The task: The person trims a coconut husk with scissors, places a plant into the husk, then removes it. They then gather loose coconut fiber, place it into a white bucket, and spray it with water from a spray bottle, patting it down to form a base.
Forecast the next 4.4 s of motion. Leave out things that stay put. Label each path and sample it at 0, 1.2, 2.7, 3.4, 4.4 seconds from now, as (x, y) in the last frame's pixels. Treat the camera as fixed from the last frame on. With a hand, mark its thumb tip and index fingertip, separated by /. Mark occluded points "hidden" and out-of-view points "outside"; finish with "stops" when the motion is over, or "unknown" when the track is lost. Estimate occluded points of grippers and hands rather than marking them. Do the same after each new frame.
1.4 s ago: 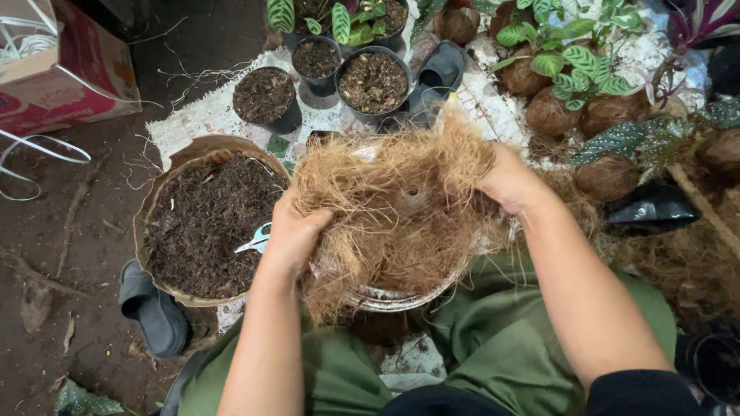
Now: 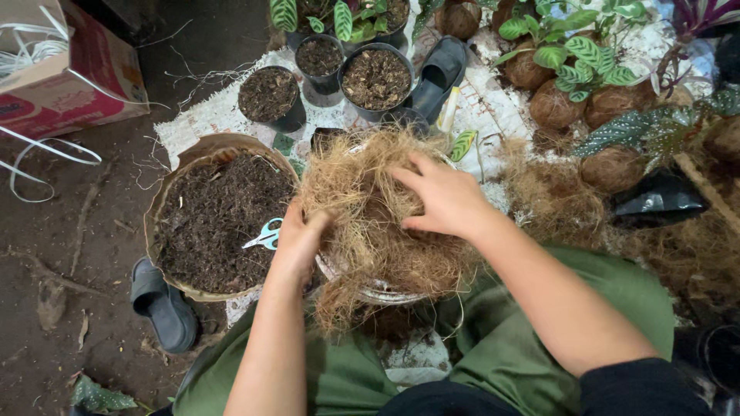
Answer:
bunch of loose coconut fiber: (387, 220) (383, 219) (390, 205) (387, 198) (382, 196)
left hand: (327, 213)/(309, 203) (330, 204)/(316, 190) (352, 245)/(320, 171) (352, 246)/(321, 172) (381, 278)/(382, 255)
right hand: (409, 223)/(392, 166) (422, 232)/(415, 218) (361, 306)/(330, 292) (417, 308)/(405, 287) (414, 286)/(414, 264)

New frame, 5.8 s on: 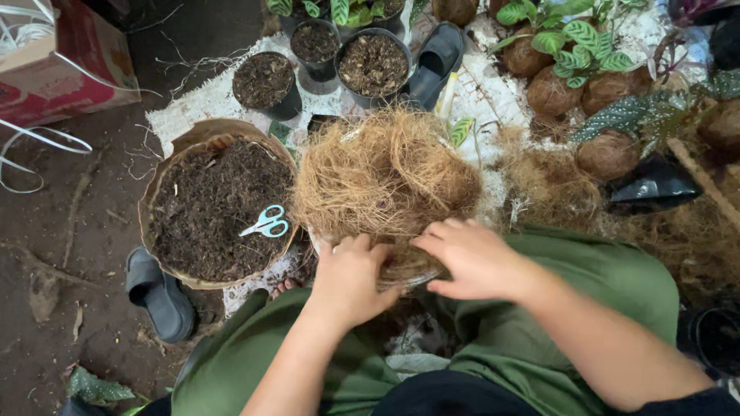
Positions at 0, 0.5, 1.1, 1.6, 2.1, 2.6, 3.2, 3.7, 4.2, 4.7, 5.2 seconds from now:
bunch of loose coconut fiber: (386, 185) (381, 202) (381, 203) (391, 211) (385, 207) (385, 208) (384, 209) (381, 205) (385, 204) stops
left hand: (398, 288)/(387, 249) (369, 222)/(350, 197) (326, 194)/(311, 189) (335, 194)/(325, 169) (333, 195)/(295, 168) (335, 226)/(317, 212) (333, 235)/(318, 212) (330, 227)/(316, 214) (350, 220)/(328, 201) (335, 210)/(323, 199) (317, 205)/(314, 189)
right hand: (435, 284)/(421, 247) (401, 213)/(387, 164) (403, 191)/(399, 154) (385, 155)/(375, 139) (411, 171)/(398, 144) (390, 236)/(349, 198) (389, 251)/(359, 189) (382, 242)/(371, 224) (364, 234)/(361, 212) (367, 232)/(371, 204) (385, 265)/(376, 237)

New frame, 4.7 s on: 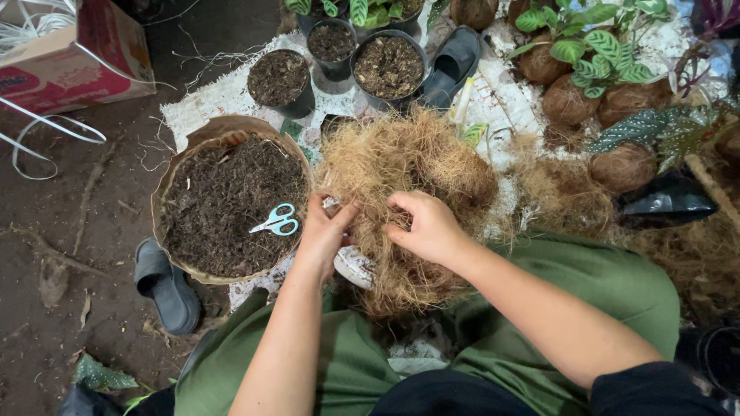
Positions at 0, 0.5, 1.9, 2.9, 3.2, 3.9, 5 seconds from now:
bunch of loose coconut fiber: (407, 205) (405, 206) (401, 200) (397, 209) (397, 216) (394, 212) (400, 205)
left hand: (353, 208)/(341, 198) (335, 203)/(331, 187) (348, 209)/(318, 172) (374, 237)/(379, 180) (379, 251)/(383, 178) (377, 252)/(384, 178) (396, 258)/(390, 224)
right hand: (384, 232)/(390, 204) (402, 265)/(393, 237) (408, 280)/(400, 258) (431, 210)/(404, 152) (430, 220)/(406, 145) (401, 214)/(385, 152) (449, 231)/(441, 215)

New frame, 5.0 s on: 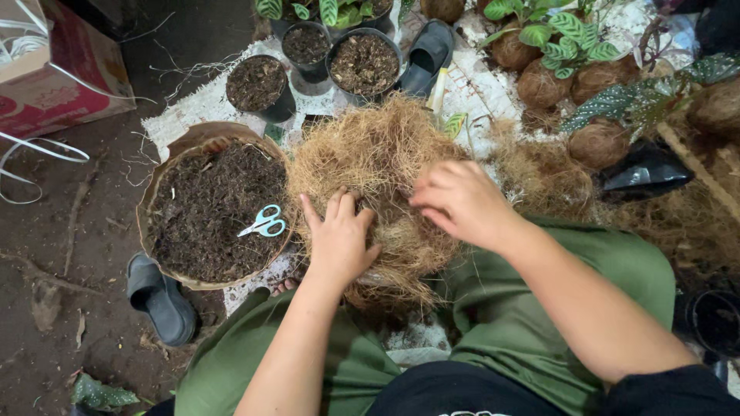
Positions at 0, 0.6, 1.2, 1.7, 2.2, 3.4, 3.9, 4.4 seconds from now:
bunch of loose coconut fiber: (376, 196) (372, 193) (374, 192) (376, 188) (374, 181) stops
small strip of coconut husk: hidden (406, 226) (570, 110) hidden hidden hidden hidden hidden
left hand: (377, 250)/(368, 216) (384, 249)/(383, 218) (382, 247)/(380, 215) (363, 253)/(363, 212) (363, 265)/(360, 225) (356, 248)/(356, 219) (349, 246)/(353, 218) (363, 257)/(354, 220)
right hand: (425, 217)/(416, 202) (418, 240)/(426, 222) (581, 128)/(596, 109) (480, 206)/(481, 168) (404, 251)/(400, 243) (428, 286)/(417, 258) (450, 298)/(434, 270) (378, 339)/(355, 293)

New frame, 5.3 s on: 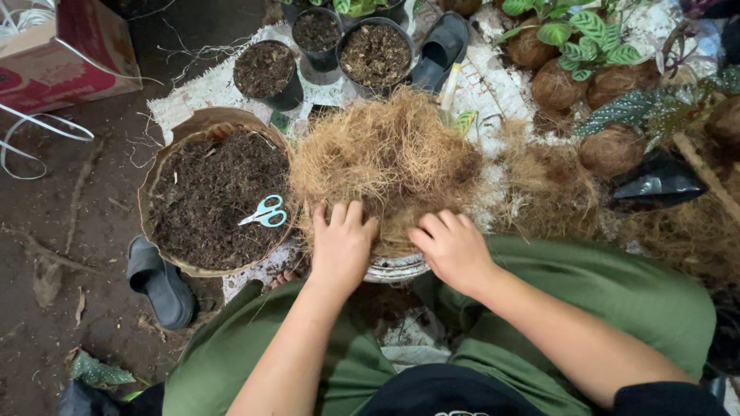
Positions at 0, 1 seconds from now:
bunch of loose coconut fiber: (385, 171) (388, 187)
left hand: (365, 235)/(371, 224) (368, 187)/(368, 173)
right hand: (422, 252)/(412, 231) (415, 203)/(390, 144)

